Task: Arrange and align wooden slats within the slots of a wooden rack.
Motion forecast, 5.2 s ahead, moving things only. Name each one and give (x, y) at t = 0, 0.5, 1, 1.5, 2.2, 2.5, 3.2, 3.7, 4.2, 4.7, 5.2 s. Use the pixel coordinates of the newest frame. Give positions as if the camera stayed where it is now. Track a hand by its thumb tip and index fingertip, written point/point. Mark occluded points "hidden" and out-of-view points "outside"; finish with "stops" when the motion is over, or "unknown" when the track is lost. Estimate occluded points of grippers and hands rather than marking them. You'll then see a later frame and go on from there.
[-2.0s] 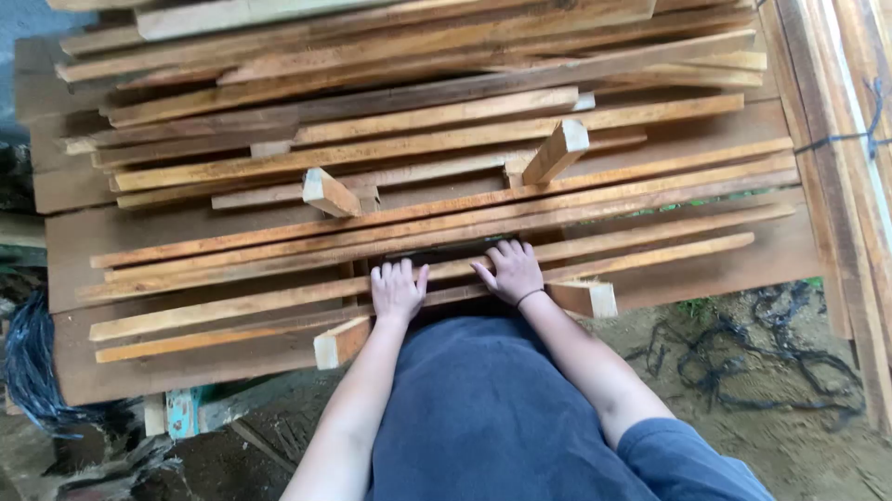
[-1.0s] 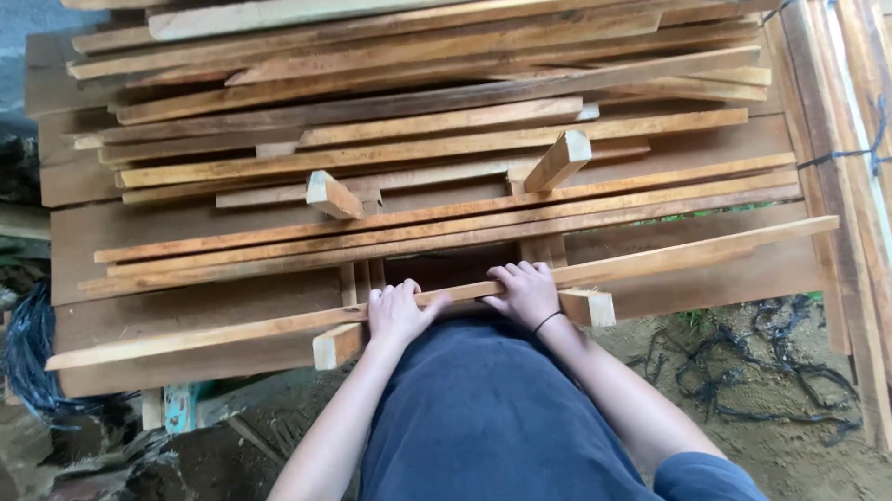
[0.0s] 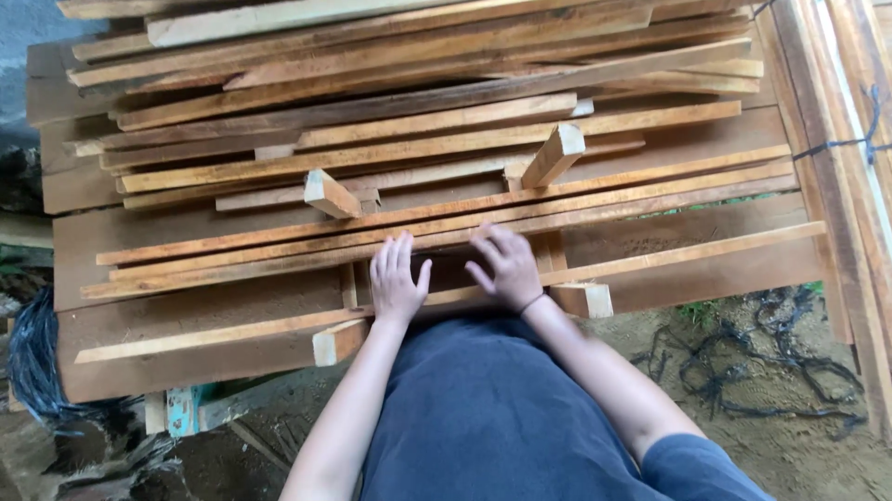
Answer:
tan wooden slat: (443, 239) (439, 245) (439, 248) (444, 275) (444, 282) (442, 288) (441, 283) (446, 287) stops
left hand: (429, 264)/(411, 236) (429, 271)/(406, 241) (428, 271)/(411, 251) (428, 269)/(416, 271) (411, 264)/(405, 276) (414, 263)/(411, 282) (418, 268)/(411, 280) (423, 269)/(413, 281) (420, 265)/(414, 279) (418, 266)/(413, 248) (419, 270)/(410, 256)
right hand: (466, 266)/(471, 238) (472, 261)/(481, 230) (476, 257)/(484, 240) (471, 261)/(485, 259) (477, 260)/(493, 265) (473, 260)/(486, 271) (470, 263)/(486, 265) (474, 267)/(490, 270) (475, 257)/(493, 269) (473, 259)/(478, 247) (473, 263)/(480, 244)

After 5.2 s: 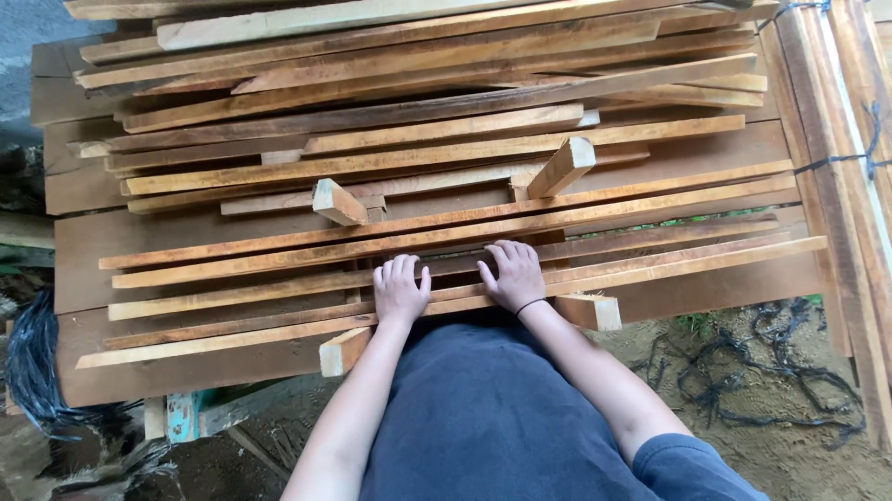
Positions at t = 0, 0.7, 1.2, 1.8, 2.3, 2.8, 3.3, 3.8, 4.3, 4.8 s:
dark-edged wooden slat: (449, 264) (450, 274) (451, 277) (453, 287) stops
left hand: (426, 272)/(417, 257) (424, 266)/(415, 270) (423, 267)/(413, 275) (428, 284)/(425, 287) (433, 294)/(426, 292) (432, 259)/(420, 234) stops
right hand: (480, 265)/(487, 246) (478, 264)/(491, 257) (481, 263)/(496, 264) (488, 283)/(495, 274) (485, 291)/(495, 279) (482, 252)/(488, 227) stops

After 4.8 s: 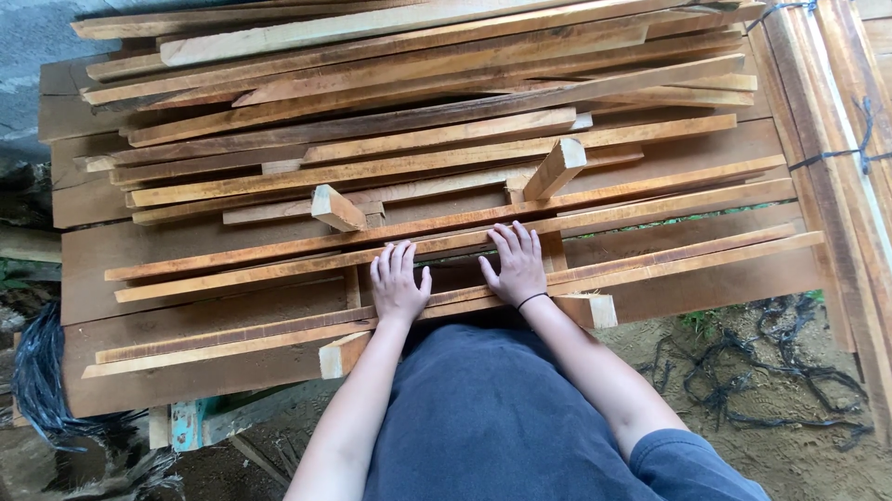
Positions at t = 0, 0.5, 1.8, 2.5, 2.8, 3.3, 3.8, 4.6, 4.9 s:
golden wooden slat: (454, 239) (454, 243) (458, 276) (457, 284) (455, 284) (455, 284) (455, 284) hidden hidden
orange slat with pointed end: hidden hidden (446, 246) (446, 246) (447, 246) (444, 264) (445, 267) (450, 276) (452, 277)
left hand: (426, 270)/(414, 244) (426, 271)/(414, 244) (423, 269)/(415, 276) (420, 274)/(416, 288) (423, 273)/(418, 264) (428, 273)/(405, 250) (429, 271)/(410, 266) (423, 273)/(418, 271) (423, 274)/(420, 275)
right hand: (480, 259)/(489, 230) (480, 259)/(489, 232) (475, 259)/(492, 262) (478, 260)/(494, 269) (480, 259)/(487, 248) (476, 260)/(490, 235) (473, 261)/(489, 248) (480, 262)/(489, 257) (480, 263)/(487, 260)

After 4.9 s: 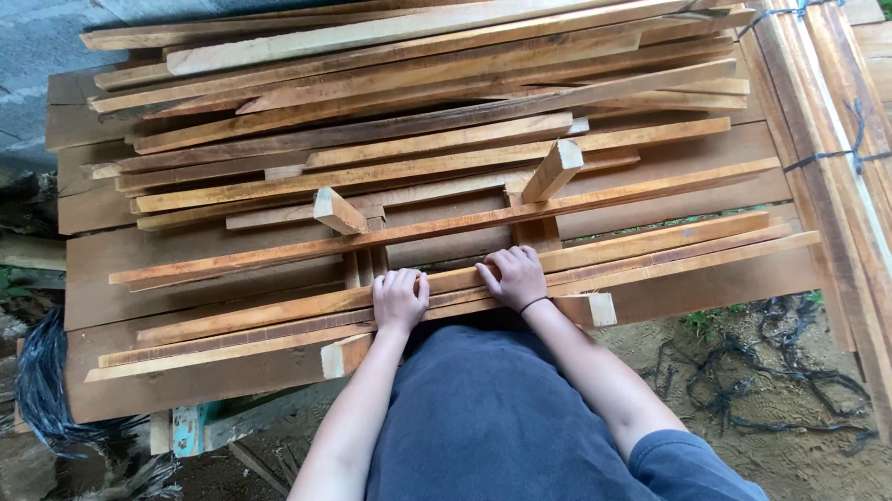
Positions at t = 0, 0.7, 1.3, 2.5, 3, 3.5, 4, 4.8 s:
left hand: (424, 276)/(421, 278) (429, 280)/(420, 284) (426, 316)/(417, 281) (432, 313)/(421, 272) (435, 314)/(424, 276) (432, 317)/(419, 277) (432, 319)/(421, 279) (430, 259)/(425, 244)
right hand: (480, 265)/(488, 262) (483, 275)/(491, 271) (490, 308)/(491, 268) (489, 303)/(486, 259) (481, 307)/(486, 261) (478, 310)/(482, 265) (478, 312)/(482, 267) (462, 267)/(467, 254)

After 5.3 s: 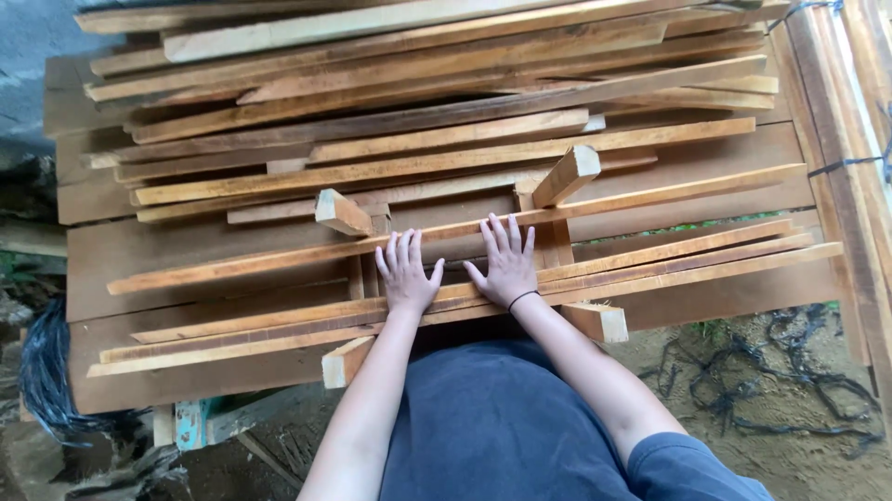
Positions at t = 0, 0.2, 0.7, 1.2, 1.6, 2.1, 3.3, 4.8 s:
orange wooden slat: (457, 230) (459, 232) (462, 267) (461, 276) (460, 266) (459, 269) (463, 258) (461, 276)
reddish wooden slat: hidden hidden (458, 227) (458, 227) (458, 227) (458, 227) (458, 227) (459, 266)
left hand: (442, 262)/(419, 231) (444, 264)/(423, 236) (444, 261)/(430, 255) (436, 261)/(428, 276) (439, 262)/(424, 269) (431, 261)/(424, 266) (441, 257)/(413, 230) (433, 256)/(426, 266)
right hand: (467, 266)/(483, 224) (471, 266)/(484, 228) (466, 264)/(481, 247) (472, 260)/(487, 267) (463, 263)/(483, 256) (472, 258)/(491, 258) (468, 257)/(485, 221) (479, 252)/(492, 261)

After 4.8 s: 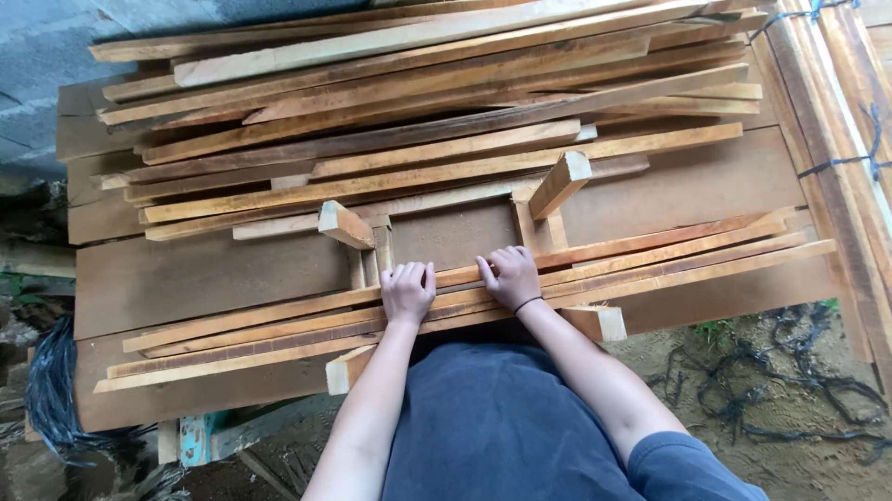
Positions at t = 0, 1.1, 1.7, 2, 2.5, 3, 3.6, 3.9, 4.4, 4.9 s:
reddish wooden slat: (457, 274) (457, 272) (465, 256) (462, 253) (463, 244) (463, 244) (463, 244) (464, 244) (463, 270) (465, 269)
left hand: (432, 265)/(425, 275) (432, 267)/(424, 278) (439, 272)/(430, 285) (436, 271)/(430, 277) (430, 274)/(422, 286) (430, 274)/(425, 290) (425, 273)/(420, 276) (419, 260)/(415, 277) (433, 261)/(414, 252) (423, 261)/(415, 272)
right hand: (476, 260)/(489, 269) (449, 256)/(473, 270) (460, 241)/(470, 235) (466, 258)/(476, 260) (471, 270)/(492, 273) (473, 269)/(493, 276) (471, 266)/(490, 268) (471, 259)/(487, 270) (469, 255)/(482, 238) (469, 255)/(491, 261)

